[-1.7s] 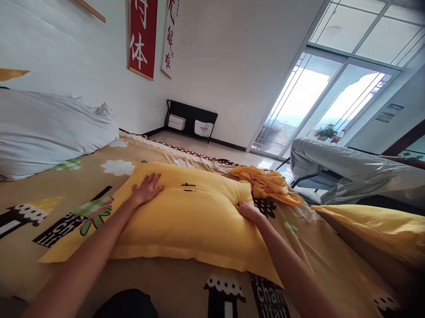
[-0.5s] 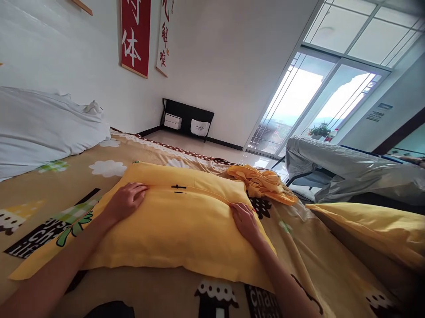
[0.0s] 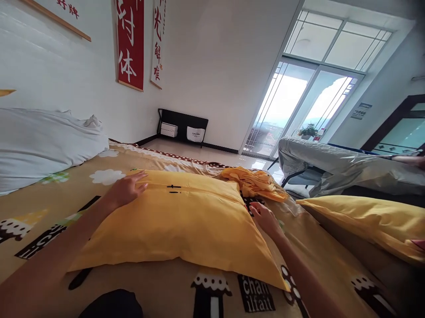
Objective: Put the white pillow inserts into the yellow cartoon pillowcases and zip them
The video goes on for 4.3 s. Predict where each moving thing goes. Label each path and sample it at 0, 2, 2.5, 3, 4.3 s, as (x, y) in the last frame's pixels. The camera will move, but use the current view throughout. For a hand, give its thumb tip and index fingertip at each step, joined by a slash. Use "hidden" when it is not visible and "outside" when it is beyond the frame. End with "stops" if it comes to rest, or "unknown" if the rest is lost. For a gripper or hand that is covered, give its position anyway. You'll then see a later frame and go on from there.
yellow cartoon pillow: (178, 219) (184, 211) (186, 227) (182, 230) (181, 217)
right hand: (250, 206)/(247, 205) (255, 199)/(255, 205) unknown

